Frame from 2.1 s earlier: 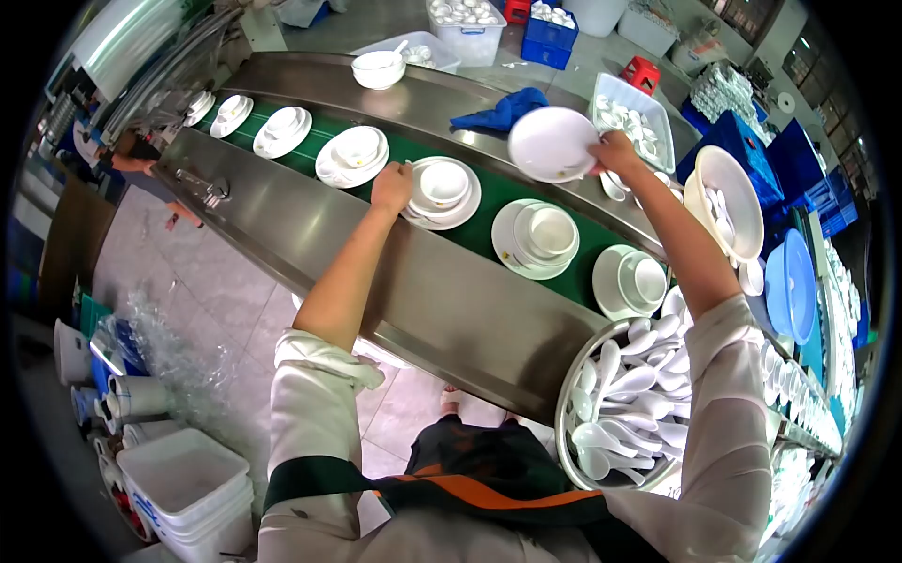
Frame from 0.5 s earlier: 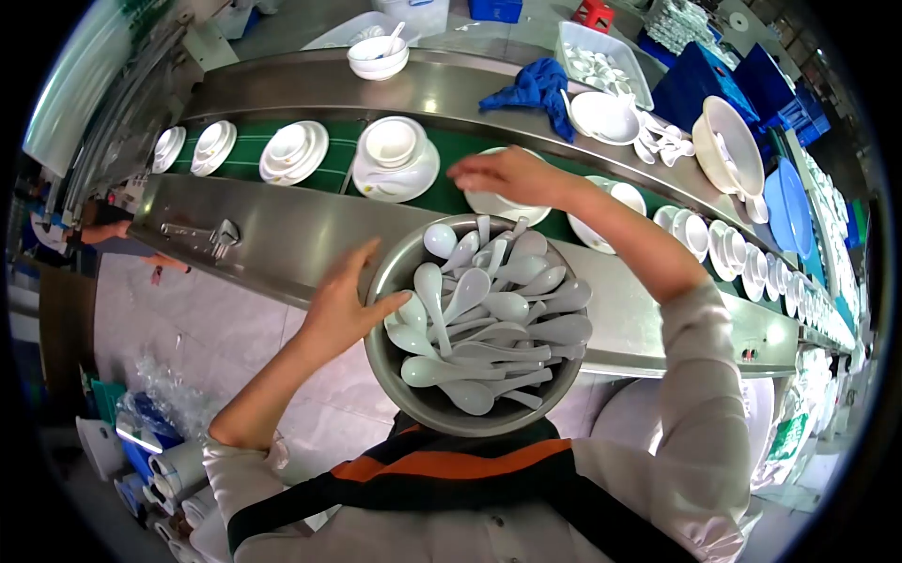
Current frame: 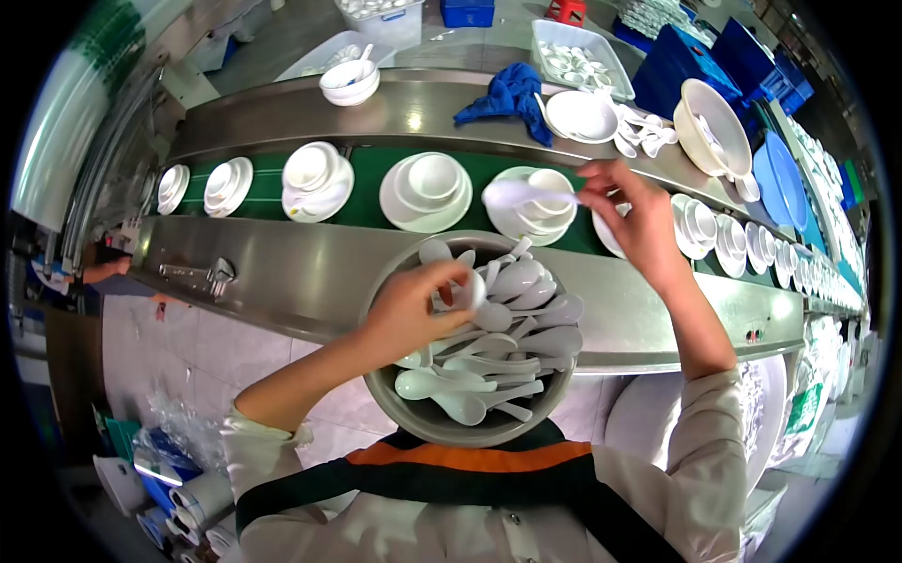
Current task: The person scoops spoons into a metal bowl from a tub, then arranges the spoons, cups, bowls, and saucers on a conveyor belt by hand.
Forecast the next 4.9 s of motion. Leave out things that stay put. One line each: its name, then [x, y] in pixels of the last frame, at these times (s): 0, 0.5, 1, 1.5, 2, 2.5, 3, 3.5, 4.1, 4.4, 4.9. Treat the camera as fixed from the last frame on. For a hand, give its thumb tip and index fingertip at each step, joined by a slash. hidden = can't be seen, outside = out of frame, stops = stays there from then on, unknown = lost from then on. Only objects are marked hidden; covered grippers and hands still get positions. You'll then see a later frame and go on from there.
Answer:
white spoon: [521, 194] [351, 216] [351, 216] [351, 216] [351, 216] hidden hidden hidden hidden hidden hidden
white spoon: hidden hidden [455, 289] [524, 233] [389, 209] [389, 209] [389, 209] hidden hidden hidden hidden
white spoon: hidden hidden [445, 254] [445, 254] [430, 274] [436, 207] [380, 191] [380, 191] hidden hidden hidden
white spoon: hidden hidden hidden hidden hidden [576, 209] [421, 208] stops
white spoon: hidden hidden hidden hidden hidden [562, 238] hidden hidden [555, 221] [525, 216] [525, 216]
white spoon: hidden hidden hidden hidden hidden [472, 262] [484, 260] [492, 226] hidden hidden hidden
left hand: [467, 315]/[460, 278] [345, 196]/[334, 197] [305, 213]/[294, 201] [388, 231]/[390, 219] [423, 283]/[429, 263] [416, 207]/[418, 197] [477, 258]/[473, 235] [483, 246]/[478, 237] [377, 207]/[379, 198] [480, 293]/[478, 282] [457, 193]/[458, 196]
right hand: [582, 206]/[583, 187] [512, 198]/[523, 192] [528, 264]/[520, 257] [557, 233]/[556, 230] [487, 242]/[476, 225] [608, 201]/[607, 197] [616, 221]/[619, 213] [569, 225]/[566, 196] [574, 240]/[576, 221] [536, 293]/[530, 259] [576, 250]/[583, 227]

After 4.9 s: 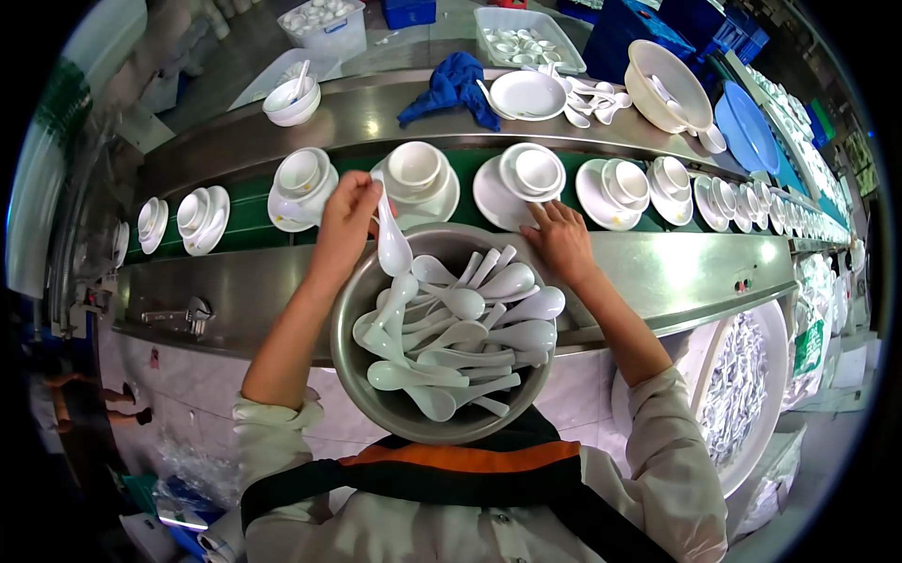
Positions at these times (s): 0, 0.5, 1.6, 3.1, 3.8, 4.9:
white spoon: [390, 239] [472, 210] [555, 201] hidden hidden hidden
white spoon: hidden [640, 262] [625, 207] hidden hidden hidden
left hand: [381, 189]/[384, 192] [448, 165]/[451, 169] [576, 291]/[574, 278] [640, 231]/[622, 232] [658, 191]/[651, 191] [625, 173]/[607, 176]
right hand: [532, 227]/[535, 202] [664, 264]/[664, 241] [647, 221]/[655, 222] [681, 232]/[673, 211] [676, 224]/[678, 212] [722, 215]/[724, 220]

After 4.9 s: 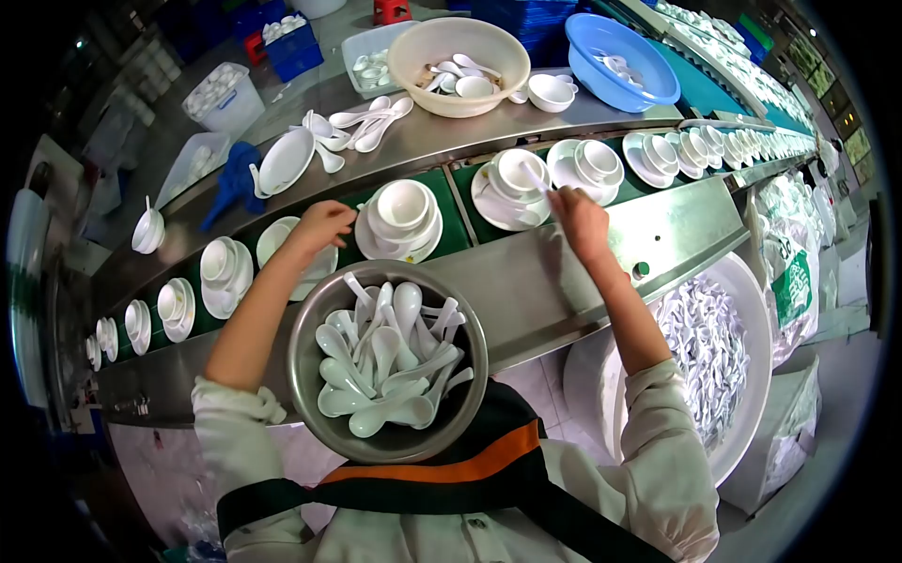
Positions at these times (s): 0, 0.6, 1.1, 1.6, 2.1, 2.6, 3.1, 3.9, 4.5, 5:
white spoon: [536, 177] [490, 178] [490, 178] [490, 178] hidden hidden hidden hidden hidden hidden
white spoon: hidden [509, 287] [573, 190] [516, 198] hidden hidden hidden hidden hidden hidden
white spoon: hidden hidden hidden [490, 253] [411, 230] [249, 274] [223, 290] hidden hidden hidden
white spoon: hidden hidden hidden hidden hidden hidden hidden [594, 235] [513, 176] [467, 178]
left hand: [356, 212]/[353, 218] [403, 271]/[410, 276] [482, 275]/[482, 252] [505, 261]/[494, 254] [366, 233]/[372, 236] [248, 296]/[239, 294] [221, 307]/[212, 308] [534, 289]/[535, 286] [524, 282]/[526, 272] [299, 264]/[279, 265]
right hand: [552, 194]/[563, 199] [534, 289]/[523, 272] [591, 198]/[601, 200] [606, 242]/[599, 227] [601, 194]/[599, 194] [425, 200]/[411, 181] [226, 280]/[226, 275] [608, 228]/[597, 218] [523, 184]/[515, 165] [597, 225]/[584, 200]

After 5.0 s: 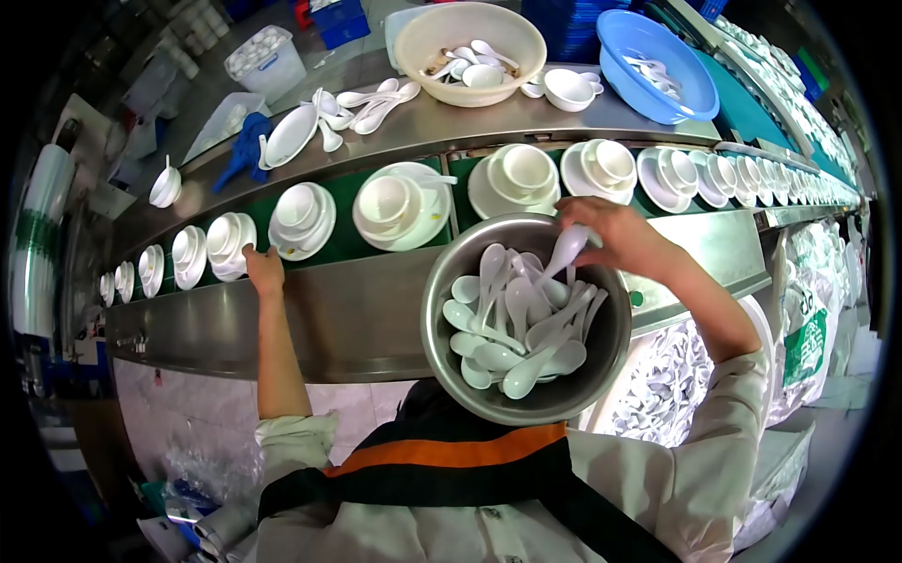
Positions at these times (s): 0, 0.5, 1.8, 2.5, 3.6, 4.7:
white spoon: [567, 248] [541, 199] [387, 216] hidden hidden hidden
left hand: [270, 245]/[252, 244] [488, 323]/[496, 310] [495, 275]/[488, 269] [483, 200]/[474, 187] [574, 285]/[582, 278] [534, 165]/[534, 172]
right hand: [582, 256]/[569, 224] [574, 204]/[573, 194] [559, 258]/[567, 250] [587, 248]/[573, 233] [617, 285]/[608, 273] [650, 241]/[644, 227]

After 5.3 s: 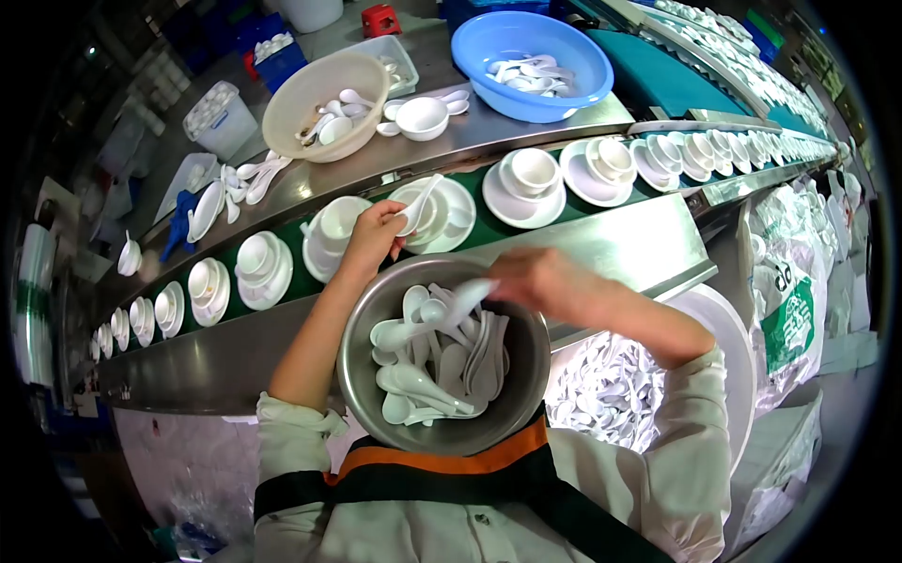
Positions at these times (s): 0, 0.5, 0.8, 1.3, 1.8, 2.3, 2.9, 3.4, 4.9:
white spoon: [416, 208] [450, 226] hidden hidden hidden hidden hidden hidden hidden
white spoon: [467, 298] [551, 191] [519, 207] [519, 207] hidden hidden hidden hidden hidden
white spoon: hidden hidden hidden hidden [497, 283] [493, 294] [500, 273] [525, 239] hidden
left hand: [404, 217]/[409, 212] [427, 213]/[428, 214] [411, 230]/[408, 233] [497, 339]/[513, 328] [482, 305]/[468, 285] [471, 318]/[460, 306] [488, 282]/[466, 283] [508, 256]/[488, 240] [513, 206]/[512, 201]
right hand: [498, 290]/[493, 275] [570, 197]/[574, 188] [593, 182]/[603, 172] [564, 187]/[565, 179] [527, 302]/[514, 273] [535, 223]/[541, 197] [573, 210]/[578, 208] [559, 231]/[551, 224] [557, 194]/[562, 183]

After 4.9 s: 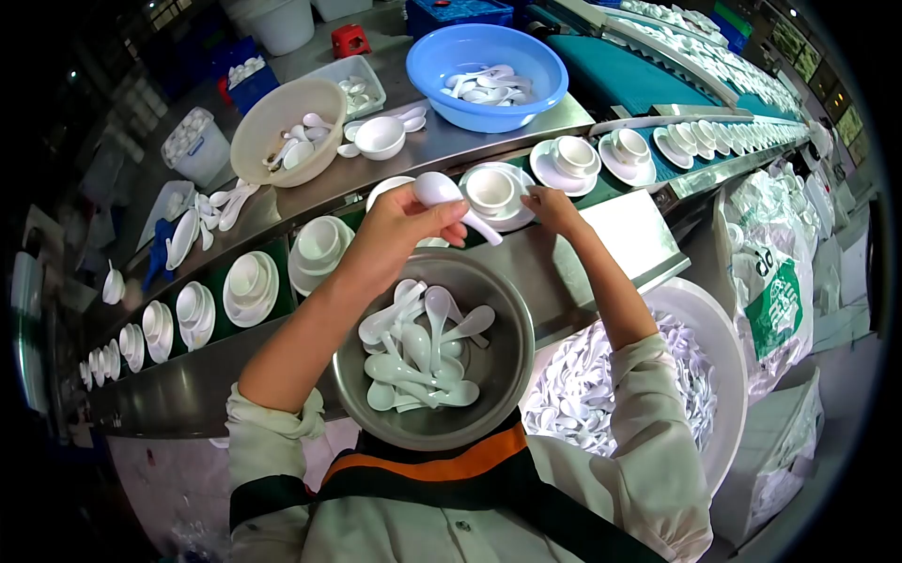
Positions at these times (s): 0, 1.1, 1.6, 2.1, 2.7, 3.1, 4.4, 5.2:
white spoon: hidden hidden [492, 211] [468, 218] hidden hidden hidden hidden
white spoon: hidden hidden hidden [481, 284] [463, 251] [537, 209] hidden hidden
left hand: [460, 211]/[461, 207] [388, 302]/[383, 299] [457, 300]/[449, 284] [472, 304]/[469, 292] [488, 272]/[482, 276] [471, 302]/[468, 264] [422, 335]/[440, 300] [425, 346]/[422, 327]
right hand: [520, 200]/[525, 189] [476, 223]/[484, 208] [501, 213]/[506, 218] [495, 279]/[486, 260] [509, 229]/[506, 201] [546, 209]/[548, 211] [501, 213]/[504, 207] [503, 225]/[509, 220]

